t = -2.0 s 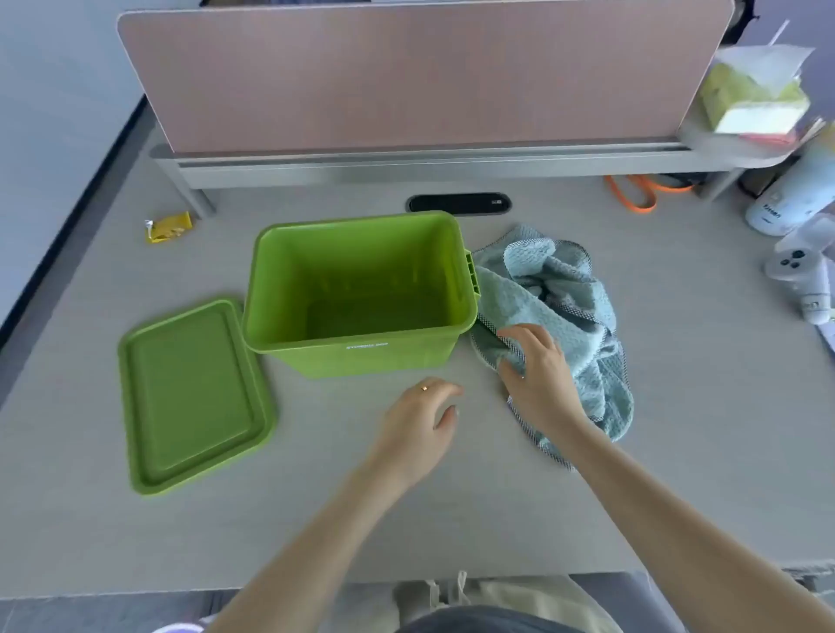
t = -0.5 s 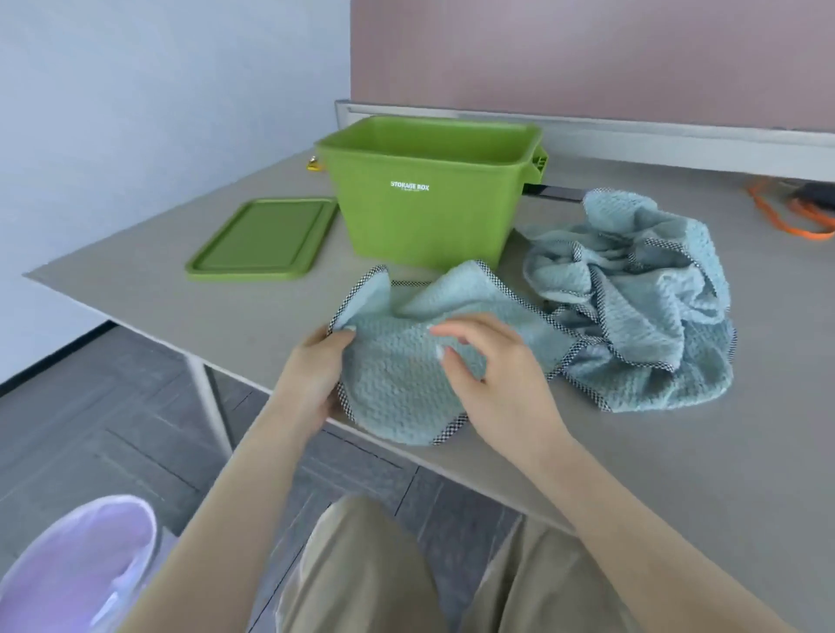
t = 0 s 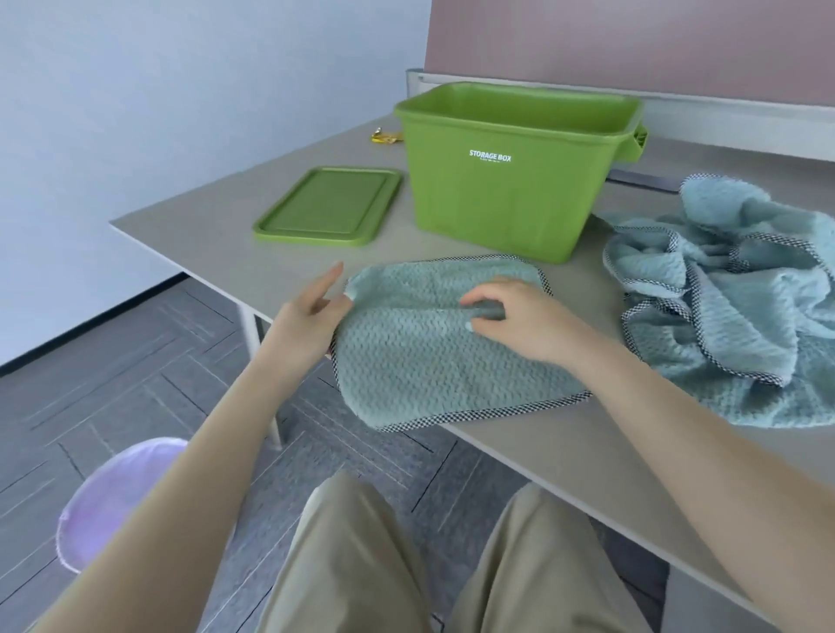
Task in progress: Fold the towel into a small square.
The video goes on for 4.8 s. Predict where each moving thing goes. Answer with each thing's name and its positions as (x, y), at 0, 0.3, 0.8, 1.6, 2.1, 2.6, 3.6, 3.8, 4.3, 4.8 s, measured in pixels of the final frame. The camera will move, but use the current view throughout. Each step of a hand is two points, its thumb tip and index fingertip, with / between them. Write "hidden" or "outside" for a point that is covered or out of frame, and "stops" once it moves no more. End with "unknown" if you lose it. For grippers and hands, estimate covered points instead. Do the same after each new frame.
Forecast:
teal towel with checkered trim: (450, 343) (440, 327) (425, 307) (367, 268) (409, 298) (394, 272) (424, 241) (431, 242) (411, 252) (430, 293)
left hand: (354, 292)/(347, 259) (367, 311)/(367, 292) (323, 240)/(318, 248) (258, 189)/(337, 206) (360, 262)/(344, 245) (338, 215)/(351, 213) (363, 198)/(364, 193) (373, 189)/(378, 194) (368, 233)/(378, 234) (376, 262)/(371, 236)
right hand: (467, 318)/(458, 298) (464, 312)/(465, 306) (465, 273)/(487, 271) (379, 253)/(370, 239) (414, 232)/(406, 240) (425, 228)/(408, 233) (457, 203)/(459, 204) (463, 191)/(452, 200) (431, 261)/(425, 242) (453, 283)/(467, 236)

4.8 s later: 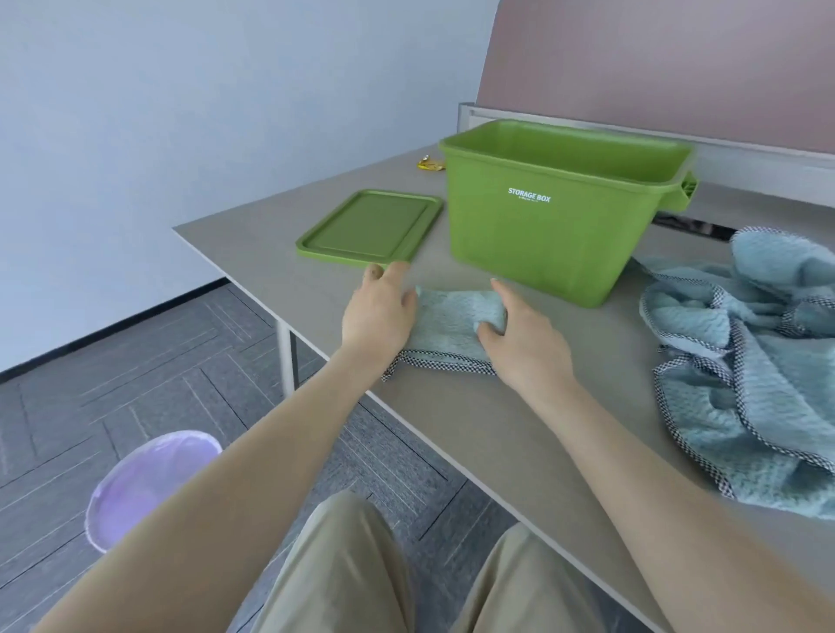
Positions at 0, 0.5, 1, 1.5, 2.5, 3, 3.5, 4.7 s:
teal towel with checkered trim: (451, 329) (485, 347) stops
teal towel with checkered trim: hidden hidden hidden hidden (556, 302) (513, 302) (464, 274) (394, 243)
left hand: (406, 289)/(405, 263) (493, 327)/(471, 294) (599, 344)/(618, 289) (686, 352)/(679, 305) (685, 143)/(694, 152) (419, 279)/(485, 302) (417, 238)/(424, 253) (273, 156)/(266, 178)
right hand: (479, 318)/(498, 272) (493, 341)/(495, 310) (639, 354)/(634, 306) (672, 377)/(773, 320) (659, 239)/(609, 239) (566, 199)/(539, 203) (521, 202)/(517, 203) (507, 230)/(507, 224)

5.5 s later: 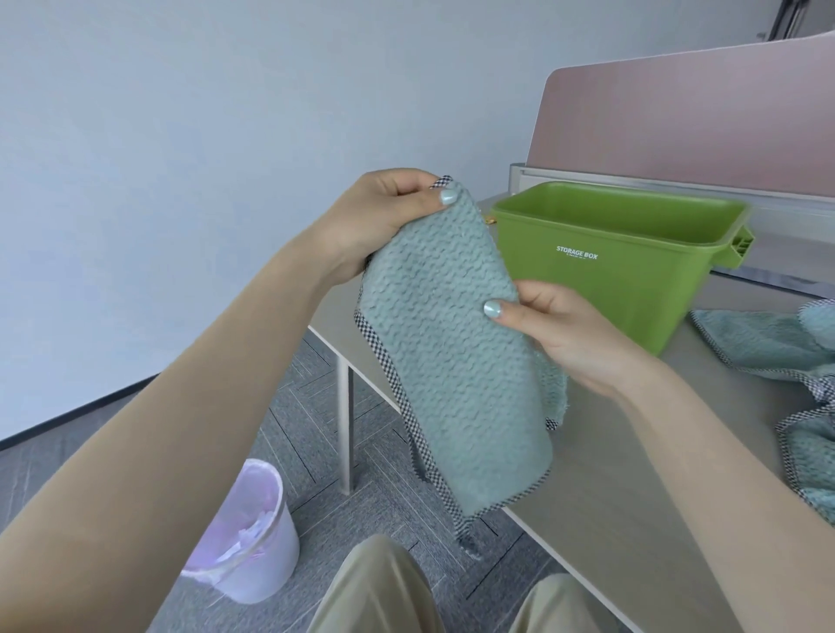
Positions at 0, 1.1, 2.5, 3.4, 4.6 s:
teal towel with checkered trim: (457, 359) (473, 365) (440, 340) (451, 338) (511, 353)
left hand: (455, 195)/(458, 201) (431, 335)/(428, 330) (397, 295)/(383, 256) (409, 308)/(414, 296) (467, 330)/(476, 297)
right hand: (487, 312)/(466, 306) (504, 291)/(508, 305) (494, 288)/(460, 305) (501, 286)/(499, 291) (522, 384)/(536, 323)

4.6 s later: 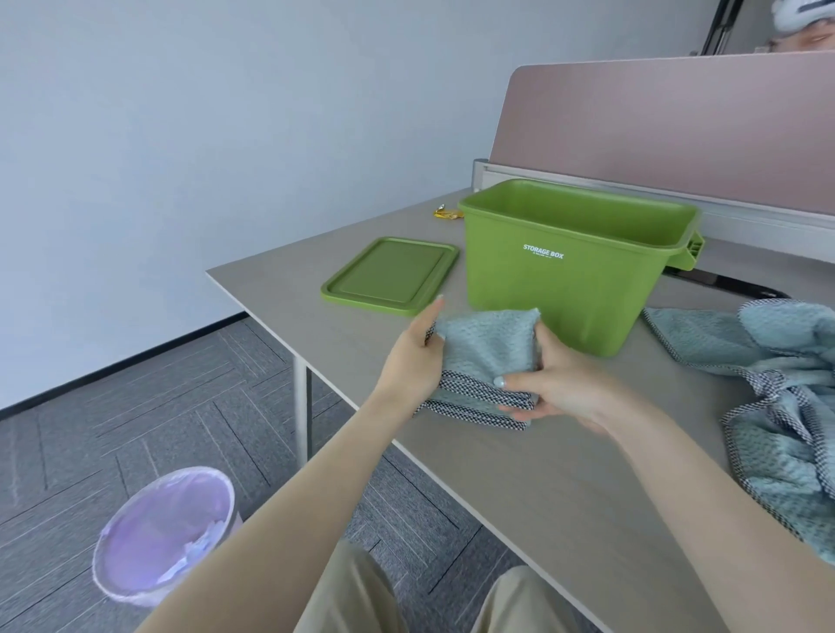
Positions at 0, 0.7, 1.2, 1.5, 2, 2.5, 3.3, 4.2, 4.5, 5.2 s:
teal towel with checkered trim: (483, 355) (486, 374) (475, 370) stops
teal towel with checkered trim: hidden hidden hidden hidden hidden hidden (781, 327) (496, 320) (457, 310) (388, 297)
left hand: (435, 330)/(444, 295) (448, 352)/(443, 320) (498, 379)/(500, 335) (508, 389)/(497, 339) (588, 376)/(567, 327) (809, 475)/(790, 398) (820, 413)/(736, 349) (525, 221)/(560, 213) (352, 196)/(439, 220) (370, 301)/(380, 292)
right hand: (491, 385)/(503, 322) (523, 349)/(546, 327) (480, 366)/(504, 340) (493, 379)/(516, 357) (630, 421)/(618, 402) outside outside (556, 303)/(528, 304) (484, 217)/(478, 230) (415, 243)/(406, 248)

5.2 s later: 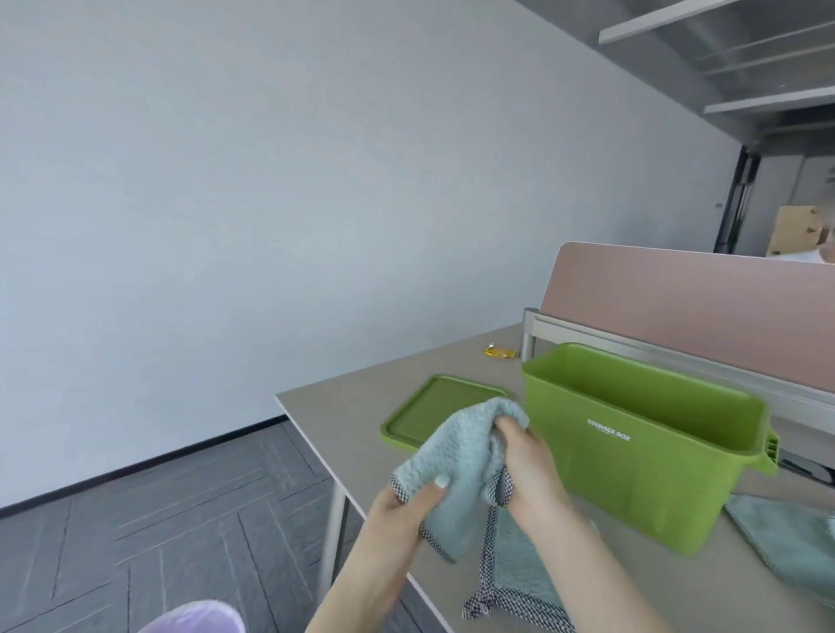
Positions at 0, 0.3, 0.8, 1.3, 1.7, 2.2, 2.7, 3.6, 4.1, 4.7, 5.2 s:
teal towel with checkered trim: (459, 470) (407, 477) (391, 470) (399, 470) (381, 456) (380, 465) (416, 511) (403, 518) (376, 515) (393, 512) (387, 512)
left hand: (446, 477)/(453, 464) (357, 432)/(375, 437) (304, 424)/(312, 434) (316, 444)/(329, 419) (291, 411)/(293, 415) (434, 342)/(441, 369) (338, 367)/(394, 400) (365, 463)/(378, 478) (343, 456)/(349, 478) (309, 480)/(344, 492) (345, 459)/(365, 453)
right hand: (487, 417)/(477, 417) (447, 436)/(443, 427) (456, 425)/(457, 387) (471, 439)/(462, 412) (467, 443)/(470, 444) (405, 491)/(389, 440) (412, 470)/(397, 450) (431, 441)/(403, 443) (409, 468)/(398, 466) (432, 479)/(420, 494) (421, 459)/(400, 445)

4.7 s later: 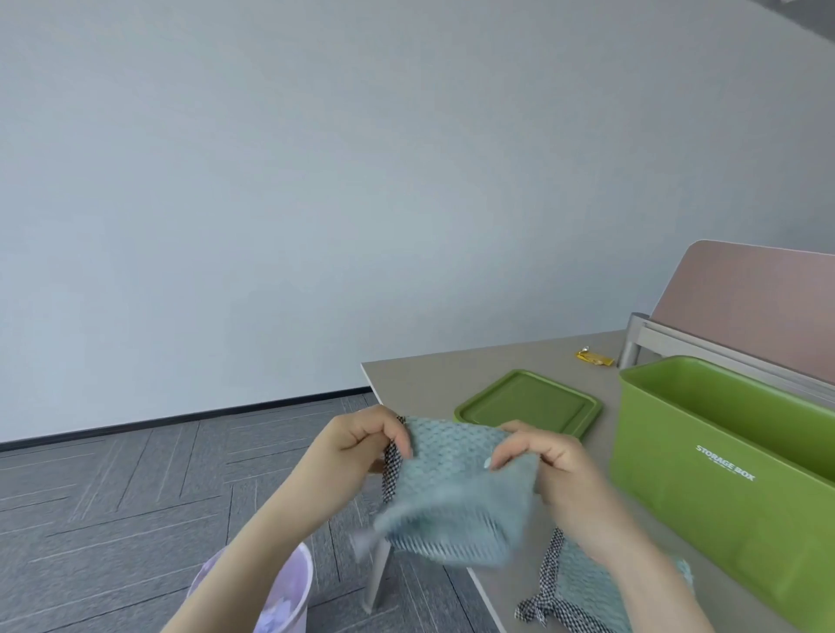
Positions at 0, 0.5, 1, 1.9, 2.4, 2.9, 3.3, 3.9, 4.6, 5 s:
teal towel with checkered trim: (457, 489) (445, 492) (448, 465) (558, 502) (675, 569) (672, 594) (656, 605) outside stops
left hand: (381, 440)/(411, 457) (416, 428)/(437, 423) (393, 408)/(422, 414) (487, 438)/(517, 460) (586, 502)/(592, 463) (575, 524)/(588, 467) (562, 532)/(560, 488) (654, 631)/(643, 539) outside/(752, 610) outside
right hand: (501, 468)/(486, 478) (492, 444)/(472, 424) (483, 431)/(445, 431) (581, 474)/(579, 458) (684, 579)/(688, 525) (673, 617)/(697, 545) (693, 615)/(689, 557) (630, 576)/(646, 552) outside outside

